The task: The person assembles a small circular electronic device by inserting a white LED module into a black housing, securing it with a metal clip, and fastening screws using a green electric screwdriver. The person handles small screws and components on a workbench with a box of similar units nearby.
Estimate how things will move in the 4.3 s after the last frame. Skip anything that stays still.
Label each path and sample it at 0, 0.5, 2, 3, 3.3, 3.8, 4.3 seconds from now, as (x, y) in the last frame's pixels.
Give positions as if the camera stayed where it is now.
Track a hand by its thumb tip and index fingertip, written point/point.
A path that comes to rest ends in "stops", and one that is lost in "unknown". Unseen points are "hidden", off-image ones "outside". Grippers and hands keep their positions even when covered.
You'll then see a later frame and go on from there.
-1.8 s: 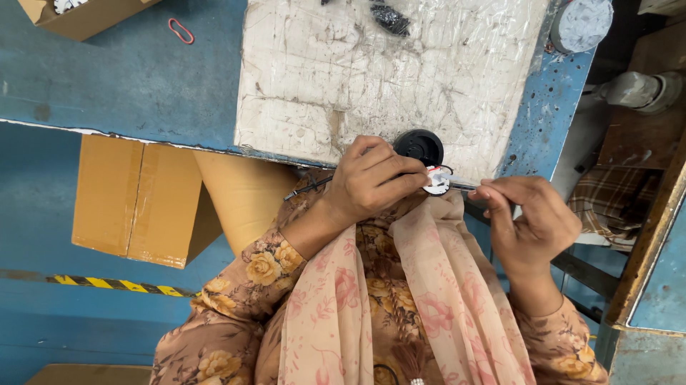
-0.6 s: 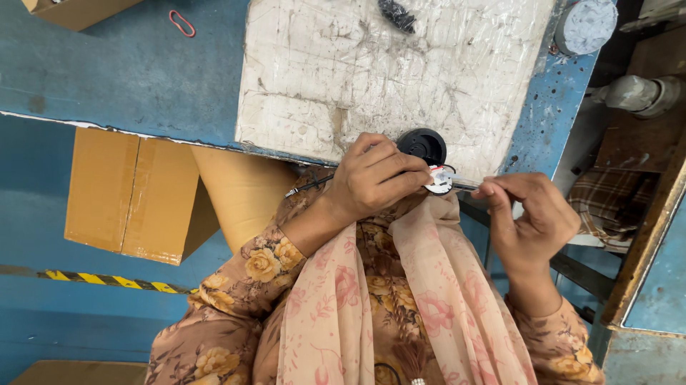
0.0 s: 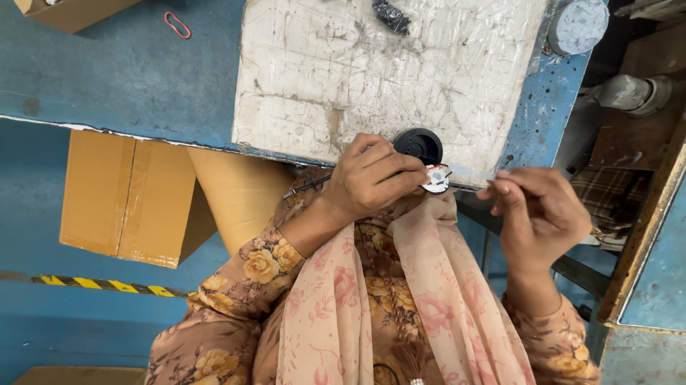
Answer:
white round LED module: (435, 179) (438, 181) (432, 174) (432, 165) (433, 165) (433, 163) (437, 160)
thin applicator stick: (472, 178) (600, 49) hidden hidden hidden hidden hidden
clear plastic bag of black screws: (388, 14) (388, 14) (388, 14) (388, 14) (388, 14) (388, 14) outside
left hand: (419, 180)/(420, 177) (423, 178)/(419, 179) (416, 177)/(418, 164) (421, 179)/(420, 156) (424, 179)/(421, 158) (425, 176)/(420, 156) outside
right hand: (507, 177)/(505, 181) (625, 53)/(615, 45) (442, 174)/(451, 167) (445, 166)/(451, 160) (446, 165)/(451, 160) (446, 164)/(452, 159) (450, 160)/(457, 155)

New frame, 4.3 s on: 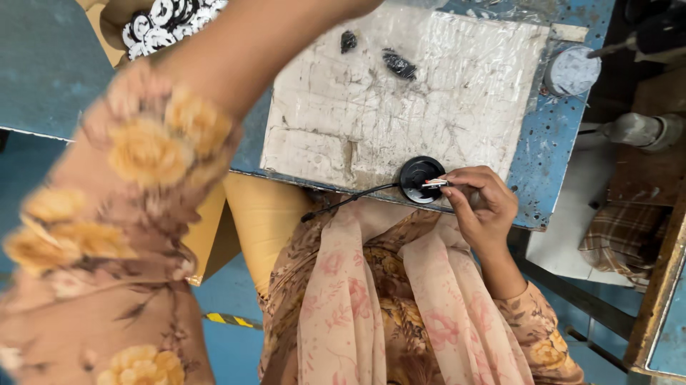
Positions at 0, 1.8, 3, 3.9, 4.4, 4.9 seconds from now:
white round LED module: (435, 184) (424, 188) (426, 187) (430, 189) (431, 201) (430, 201)
right hand: (447, 185)/(453, 180) (436, 188)/(443, 181) (438, 188)/(445, 180) (446, 191)/(447, 186) (448, 198)/(446, 197) (443, 199)/(447, 199)

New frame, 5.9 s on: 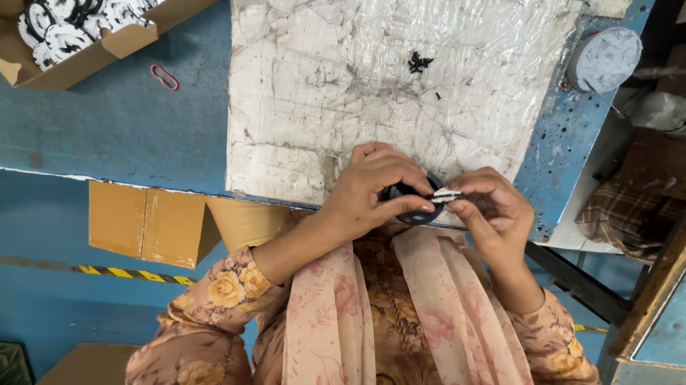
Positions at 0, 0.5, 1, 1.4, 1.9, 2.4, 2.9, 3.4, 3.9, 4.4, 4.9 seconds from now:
black round housing with cable: (418, 201) (422, 201) (434, 189) (426, 185) (426, 185) (426, 185) (426, 185) (426, 185) (426, 185) (414, 197) (413, 200)
white round LED module: (446, 196) (447, 188) (452, 206) (436, 223) (432, 224) (434, 223) (432, 215) (434, 221) (431, 204) (427, 191) (425, 191)
left hand: (427, 210)/(424, 195) (434, 198)/(427, 182) (434, 215)/(430, 200) (417, 223)/(416, 218) (415, 231)/(423, 219) (413, 225)/(421, 216) (413, 220)/(412, 214) (407, 216)/(415, 221) (418, 215)/(411, 202) (413, 209)/(407, 189) (414, 219)/(404, 191)
right hand: (454, 200)/(459, 191) (457, 191)/(463, 184) (460, 203)/(464, 200) (456, 210)/(457, 219) (450, 209)/(449, 218) (453, 208)/(453, 217) (450, 202)/(454, 208) (449, 207)/(454, 211) (444, 201)/(451, 200) (440, 193)/(447, 185) (439, 190)/(443, 181)

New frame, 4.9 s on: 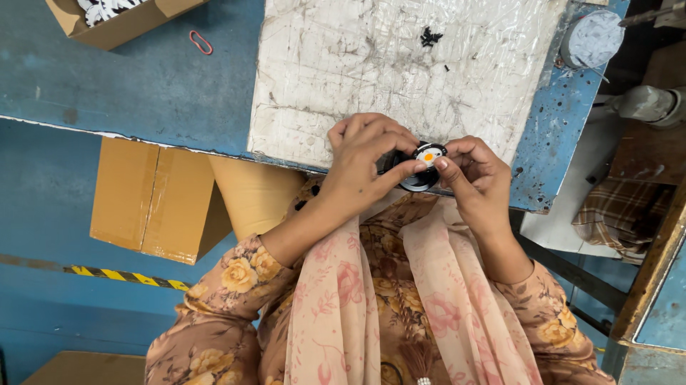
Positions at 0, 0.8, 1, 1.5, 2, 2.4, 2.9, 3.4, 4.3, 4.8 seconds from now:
black round housing with cable: (417, 171) (425, 154) (429, 151) (440, 146) (404, 182) (397, 180) (379, 191) (391, 179) (399, 173) (398, 174)
white round LED module: (429, 156) (433, 151) (443, 142) (472, 137) (425, 180) (412, 185) (397, 193) (406, 179) (405, 175) (404, 172)
left hand: (420, 173)/(411, 151) (409, 182)/(410, 129) (408, 180)/(399, 131) (411, 176)/(419, 128) (370, 192)/(376, 186) (378, 194)/(389, 182) (377, 198)/(380, 182) (370, 191)/(384, 184) (403, 206)/(410, 145) (400, 201)/(399, 151)
right hand: (440, 160)/(443, 154) (447, 152)/(448, 145) (453, 146)/(455, 137) (482, 143)/(476, 141) (436, 185)/(434, 178) (424, 194)/(425, 182) (413, 200)/(416, 190) (419, 182)/(416, 170) (420, 170)/(417, 158) (425, 164)/(418, 161)

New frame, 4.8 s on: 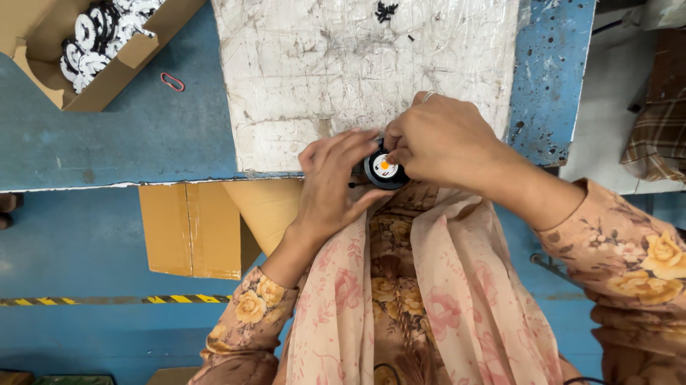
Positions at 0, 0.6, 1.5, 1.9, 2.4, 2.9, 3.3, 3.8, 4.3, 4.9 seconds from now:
black round housing with cable: (386, 166) (381, 166) (384, 184) (374, 190) (376, 193) (376, 192) (377, 192) (381, 196) (371, 177) (369, 174)
white round LED module: (385, 165) (382, 164) (388, 179) (376, 187) (379, 194) (377, 197) (380, 198) (381, 203) (368, 184) (364, 175)
left hand: (388, 195)/(372, 145) (400, 194)/(363, 141) (398, 215)/(360, 159) (394, 219)/(361, 160) (394, 218)/(366, 168) (394, 220)/(363, 163) (395, 224)/(365, 165) (394, 225)/(373, 171) (390, 207)/(355, 149) (384, 206)/(351, 148)
right hand: (404, 151)/(398, 150) (393, 160)/(393, 147) (404, 181)/(404, 166) (395, 186)/(394, 168) (399, 190)/(393, 174) (397, 191)/(386, 177) (404, 194)/(385, 180) (405, 195)/(392, 185) (395, 181)/(374, 166) (398, 193)/(370, 177)

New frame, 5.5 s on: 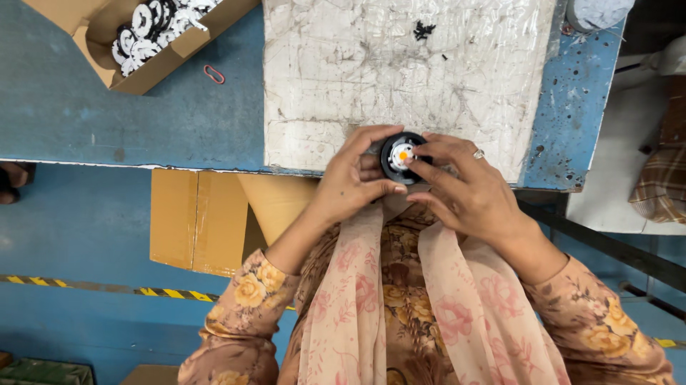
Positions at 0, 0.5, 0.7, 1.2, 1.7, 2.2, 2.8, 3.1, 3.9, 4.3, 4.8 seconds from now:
black round housing with cable: (404, 157) (411, 151) (412, 154) (410, 155) (410, 173) (402, 181) (400, 176) (399, 175) (403, 185) stops
white round LED module: (403, 156) (412, 148) (413, 151) (409, 152) (410, 171) (406, 176) (406, 171) (404, 170) (407, 179) stops
left hand: (403, 191)/(399, 131) (395, 175)/(405, 150) (388, 175)/(408, 151) (385, 178)/(410, 153) (378, 181)/(405, 177) (380, 184)/(401, 182) (381, 192)/(404, 173) (382, 191)/(404, 172) (382, 183)/(406, 182) stops
right hand: (416, 192)/(411, 167) (415, 181)/(421, 155) (413, 181)/(429, 156) (412, 216)/(418, 208) (399, 194)/(398, 198) (405, 194)/(409, 195) (403, 197)/(393, 190) (402, 195)/(393, 194) (409, 195)/(405, 188) (412, 195)/(404, 197) (419, 204)/(420, 194)

